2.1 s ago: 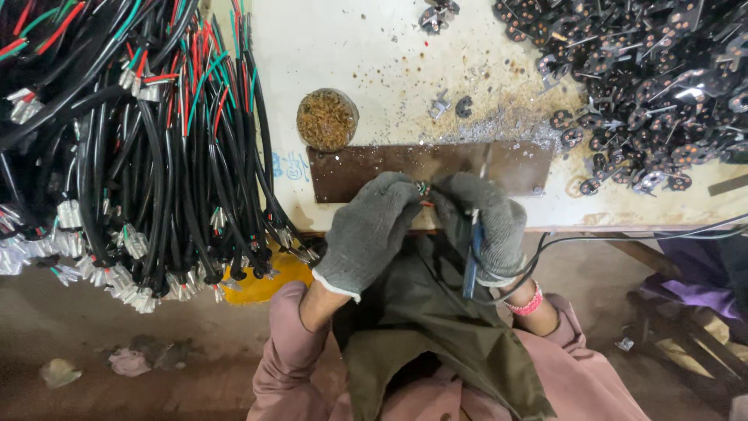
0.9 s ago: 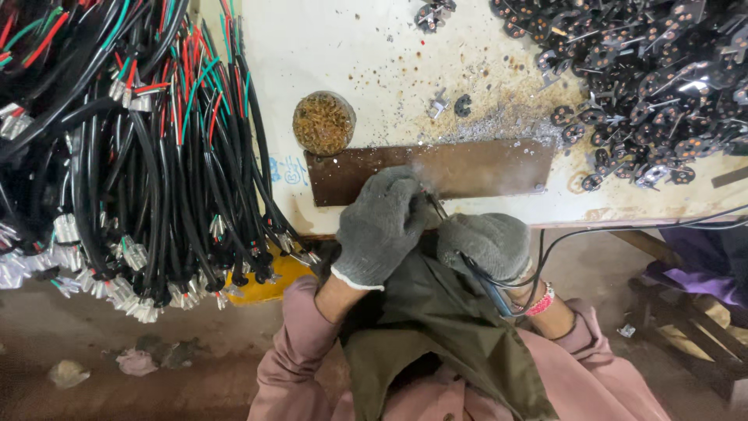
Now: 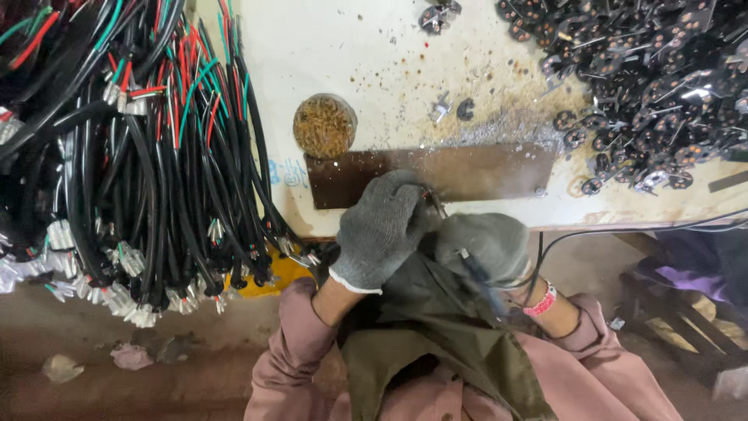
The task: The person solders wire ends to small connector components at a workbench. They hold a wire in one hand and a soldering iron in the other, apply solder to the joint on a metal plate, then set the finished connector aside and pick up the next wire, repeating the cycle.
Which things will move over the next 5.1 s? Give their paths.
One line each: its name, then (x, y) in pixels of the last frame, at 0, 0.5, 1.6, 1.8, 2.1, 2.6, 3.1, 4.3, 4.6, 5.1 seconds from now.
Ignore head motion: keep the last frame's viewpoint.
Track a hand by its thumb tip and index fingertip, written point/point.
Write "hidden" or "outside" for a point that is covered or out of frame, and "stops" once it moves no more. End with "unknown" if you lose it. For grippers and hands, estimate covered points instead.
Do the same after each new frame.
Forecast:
blue-handled soldering iron: (469, 260) (471, 251) (544, 230) (487, 218) (454, 235) (473, 216) (557, 197) (550, 254) (549, 271) (484, 241)
black cable with red and green leads: (423, 199) (424, 197) (398, 188) (397, 185) (401, 187) hidden hidden hidden hidden hidden
small round black connector: (427, 192) (427, 189) (403, 183) (402, 180) (404, 182) hidden hidden hidden hidden hidden
black cable with red and green leads: hidden hidden hidden hidden hidden hidden hidden (425, 254) (399, 233) (407, 236)
left hand: (420, 208)/(419, 191) (421, 201)/(417, 189) (395, 188)/(393, 188) (397, 188)/(394, 187) (397, 189)/(394, 182) (422, 212)/(414, 195) (449, 238)/(459, 199) (417, 266)/(426, 241) (401, 241)/(399, 234) (404, 246)/(402, 234)
right hand: (446, 249)/(449, 243) (445, 239)/(448, 226) (485, 184)/(509, 170) (457, 178)/(476, 161) (466, 207)/(449, 180) (451, 195)/(471, 180) (484, 182)/(513, 169) (469, 225)/(500, 205) (464, 235)/(497, 211) (429, 233)/(436, 215)

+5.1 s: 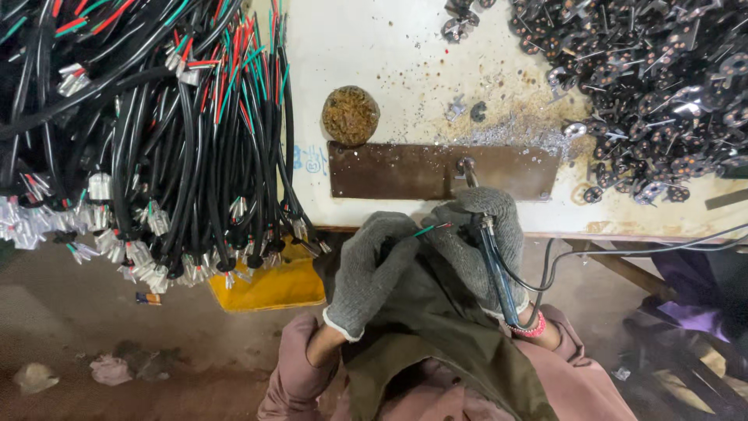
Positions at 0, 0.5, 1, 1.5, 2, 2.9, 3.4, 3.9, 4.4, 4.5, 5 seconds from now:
blue-handled soldering iron: (490, 246) (486, 253) (497, 248) (500, 251) (502, 241) (509, 218) (500, 259) (488, 260) (483, 257) stops
black cable with red and green leads: (415, 236) (421, 237) (433, 233) (438, 239) (437, 228) (362, 195) (426, 192) (428, 193) hidden hidden hidden
small round black connector: (465, 166) (465, 166) (465, 166) (465, 166) (465, 166) (462, 178) (434, 185) stops
left hand: (411, 245)/(411, 233) (414, 247)/(413, 232) (426, 245)/(425, 231) (432, 249)/(432, 240) (431, 236)/(428, 229) (356, 196)/(355, 194) (426, 203)/(421, 193) (428, 203)/(422, 192) (433, 207)/(432, 192) stops
right hand: (436, 236)/(444, 218) (435, 247)/(463, 213) (443, 239)/(474, 210) (450, 239)/(488, 212) (449, 232)/(482, 204) (471, 191)/(489, 179) (469, 231)/(475, 218) (465, 247)/(467, 230) stops

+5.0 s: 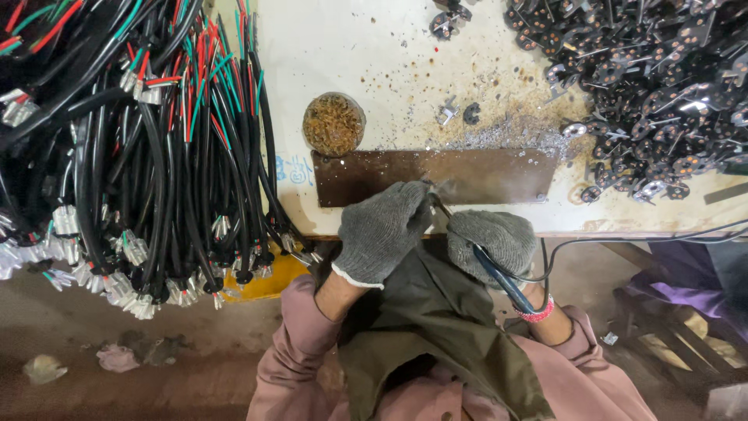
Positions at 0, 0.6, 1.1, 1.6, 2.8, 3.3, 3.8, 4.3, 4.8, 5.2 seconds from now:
blue-handled soldering iron: (479, 253) (481, 251) (477, 255) (552, 245) (489, 224) (479, 248) (493, 237) (498, 241) (502, 239) (494, 227)
black cable with red and green leads: hidden hidden hidden (421, 191) (426, 191) (424, 187) (429, 217) (425, 213) (414, 202) (417, 199)
small round black connector: (428, 186) (428, 186) (427, 188) (423, 188) (429, 187) (427, 183) (420, 184) (414, 186) (408, 168) (415, 169)
left hand: (427, 205)/(425, 187) (425, 204)/(425, 189) (424, 211)/(424, 194) (419, 209)/(417, 196) (426, 201)/(413, 196) (424, 194)/(416, 189) (419, 232)/(423, 214) (420, 224)/(419, 217) (414, 213)/(409, 204) (418, 212)/(414, 204)
right hand: (456, 243)/(460, 227) (456, 238)/(460, 222) (448, 240)/(455, 226) (527, 220)/(523, 215) (455, 204)/(466, 191) (450, 230)/(449, 222) (448, 223)/(473, 199) (446, 220)/(477, 196) (447, 218)/(485, 190) (450, 206)/(472, 184)

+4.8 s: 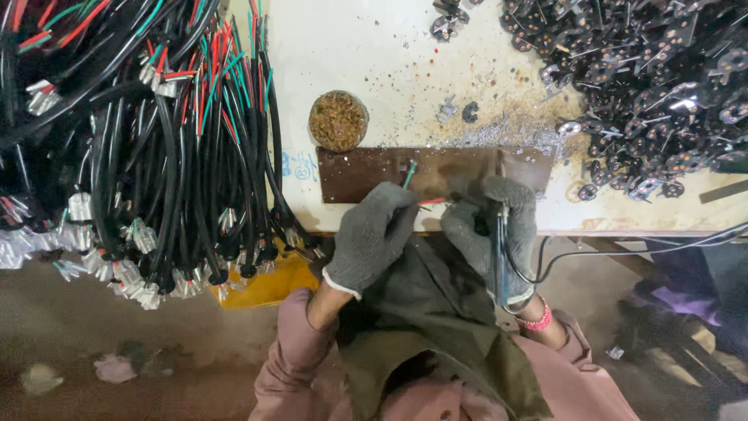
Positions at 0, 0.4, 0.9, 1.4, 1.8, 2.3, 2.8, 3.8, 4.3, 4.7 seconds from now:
blue-handled soldering iron: (501, 237) (493, 226) (496, 249) (511, 246) (499, 238) (501, 244) (517, 225) (476, 229) (479, 229) (471, 226)
black cable with red and green leads: (415, 201) (418, 198) (422, 211) (414, 208) (424, 213) (430, 207) (303, 168) (428, 197) (430, 197) (443, 209)
small round black connector: (409, 167) (416, 169) (428, 197) (415, 183) (420, 181) (423, 177) (263, 143) (434, 188) stops
left hand: (415, 212)/(410, 203) (419, 211)/(415, 203) (417, 221)/(413, 228) (419, 231)/(414, 220) (421, 231)/(420, 223) (429, 220)/(426, 217) (319, 176)/(314, 172) (423, 218)/(424, 204) (422, 204)/(419, 191) (425, 215)/(430, 194)
right hand: (447, 218)/(484, 189) (451, 206)/(471, 184) (456, 230)/(456, 221) (454, 228)/(483, 195) (450, 227)/(481, 196) (450, 217)/(481, 200) (472, 202)/(489, 195) (438, 211)/(453, 187) (441, 208)/(462, 188) (457, 203)/(455, 184)

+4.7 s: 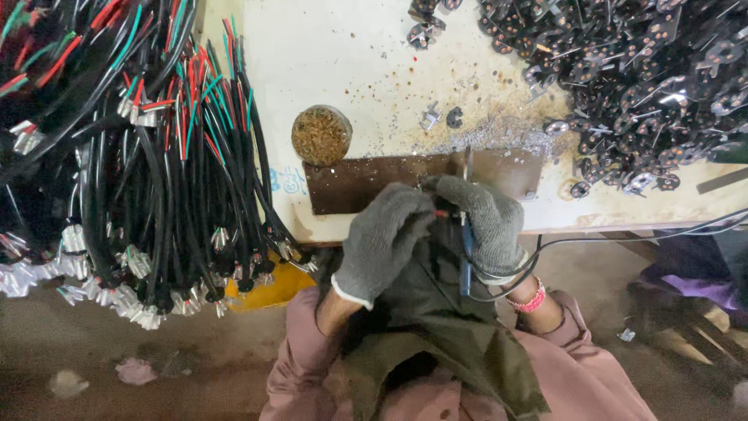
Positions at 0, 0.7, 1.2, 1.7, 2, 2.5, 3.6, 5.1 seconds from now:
blue-handled soldering iron: (465, 228) (495, 254) (471, 256) (474, 253) (478, 255) (476, 254) (549, 275) (560, 250)
black cable with red and green leads: (436, 213) (421, 193) (419, 192) (422, 191) (422, 193) hidden hidden (386, 196)
small round black connector: (427, 187) (424, 189) (423, 188) (422, 186) (424, 189) hidden (383, 196) (390, 191)
left hand: (417, 220)/(421, 199) (416, 203)/(413, 194) (422, 207)/(415, 201) (422, 203)/(412, 200) (420, 207)/(414, 198) (421, 211)/(418, 194) (388, 205)/(384, 200) (381, 195)/(381, 201)
right hand: (450, 205)/(446, 186) (458, 235)/(463, 201) (447, 245)/(450, 232) (450, 240)/(454, 227) (455, 243)/(456, 226) (459, 244)/(453, 230) (497, 230)/(502, 215) (530, 207)/(522, 193)

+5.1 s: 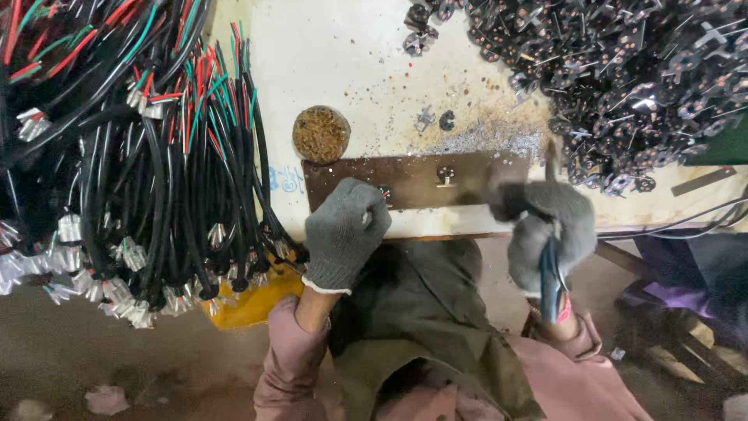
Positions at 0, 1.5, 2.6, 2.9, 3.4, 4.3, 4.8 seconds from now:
blue-handled soldering iron: (549, 246) (517, 199) (497, 253) (478, 243) (482, 251) (489, 244) (491, 241)
black cable with red and green leads: hidden (246, 178) (396, 225) (405, 237) (411, 236) stops
left hand: (376, 197)/(376, 202) (251, 198)/(236, 192) (395, 239)/(395, 227) (405, 251)/(404, 231) (405, 254)/(403, 237) (408, 247)/(406, 234) (410, 249)/(408, 236)
right hand: (520, 205)/(512, 192) (488, 184)/(508, 167) (454, 211)/(455, 208) (429, 237)/(454, 208) (423, 244)/(450, 217) (440, 243)/(462, 212) (440, 243)/(457, 216)

